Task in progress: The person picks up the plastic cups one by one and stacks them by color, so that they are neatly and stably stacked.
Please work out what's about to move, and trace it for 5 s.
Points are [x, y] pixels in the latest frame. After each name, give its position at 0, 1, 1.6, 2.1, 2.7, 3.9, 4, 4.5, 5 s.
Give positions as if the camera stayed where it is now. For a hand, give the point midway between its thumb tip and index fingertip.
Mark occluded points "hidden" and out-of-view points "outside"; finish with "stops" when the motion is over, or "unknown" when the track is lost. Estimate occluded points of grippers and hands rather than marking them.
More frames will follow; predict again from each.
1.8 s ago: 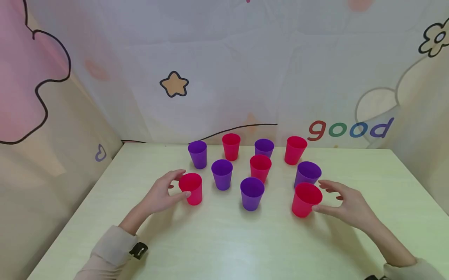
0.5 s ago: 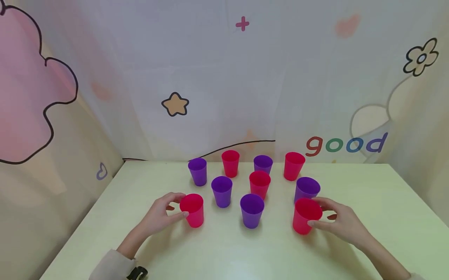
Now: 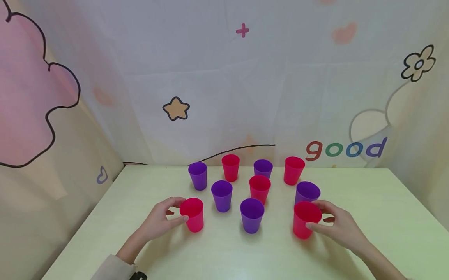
red plastic cup: [306, 219] [298, 205] [291, 196] [277, 189] [255, 183] [217, 184] [214, 184] [202, 188] [195, 192]
right hand: [304, 207] [297, 195] [291, 186] [278, 180] [258, 173] [222, 175] [219, 175] [207, 178] [202, 182]

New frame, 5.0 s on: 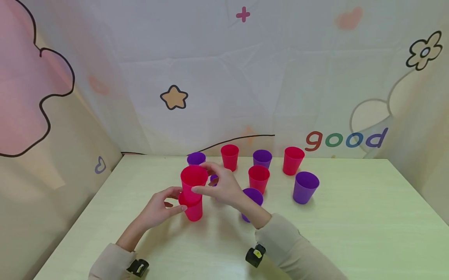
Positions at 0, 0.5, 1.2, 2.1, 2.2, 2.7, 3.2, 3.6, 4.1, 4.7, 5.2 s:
red plastic cup: [194, 183] [191, 189] [190, 193] [191, 197] stops
right hand: [201, 173] [197, 180] [195, 186] [195, 190] [196, 190] [202, 186] [211, 186] [221, 188] [236, 187] [253, 184] [263, 177]

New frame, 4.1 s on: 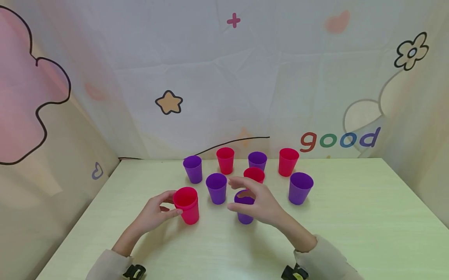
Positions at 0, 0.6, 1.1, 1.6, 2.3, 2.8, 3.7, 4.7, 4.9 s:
right hand: [231, 189] [247, 185] [257, 178] [259, 172] [257, 171] [255, 173] [255, 172] [255, 167] [255, 164]

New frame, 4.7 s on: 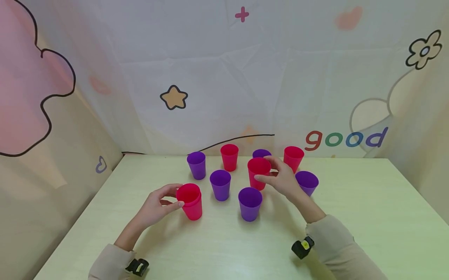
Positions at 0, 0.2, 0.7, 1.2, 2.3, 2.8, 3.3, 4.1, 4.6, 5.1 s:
red plastic cup: [259, 173] [259, 171] [258, 168] [254, 165] [229, 164] [218, 166] [207, 169] [194, 175] [190, 181] [189, 185]
right hand: [260, 165] [260, 162] [259, 159] [254, 157] [231, 156] [221, 157] [211, 160] [199, 165] [195, 170] [194, 176]

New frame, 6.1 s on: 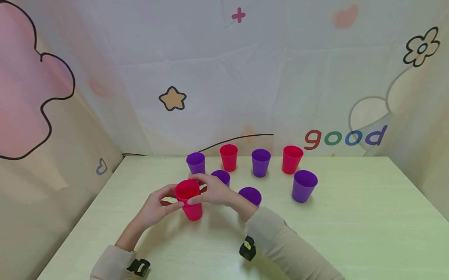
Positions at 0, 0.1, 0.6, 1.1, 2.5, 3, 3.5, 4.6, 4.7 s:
right hand: [193, 186] [193, 186] [201, 181] [217, 177] [274, 169] [291, 160] [296, 150] [292, 153] [291, 153]

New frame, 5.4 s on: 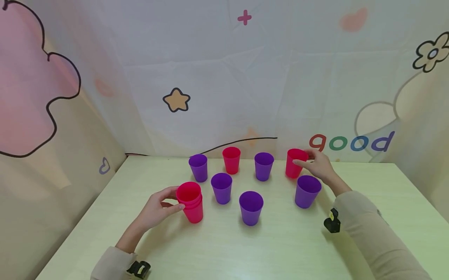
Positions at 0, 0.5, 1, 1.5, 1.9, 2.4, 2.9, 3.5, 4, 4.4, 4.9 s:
red plastic cup: [298, 161] [300, 159] [303, 157] [300, 156] [293, 157] [284, 161] [273, 163] [254, 164] [235, 166] [221, 169] [207, 171]

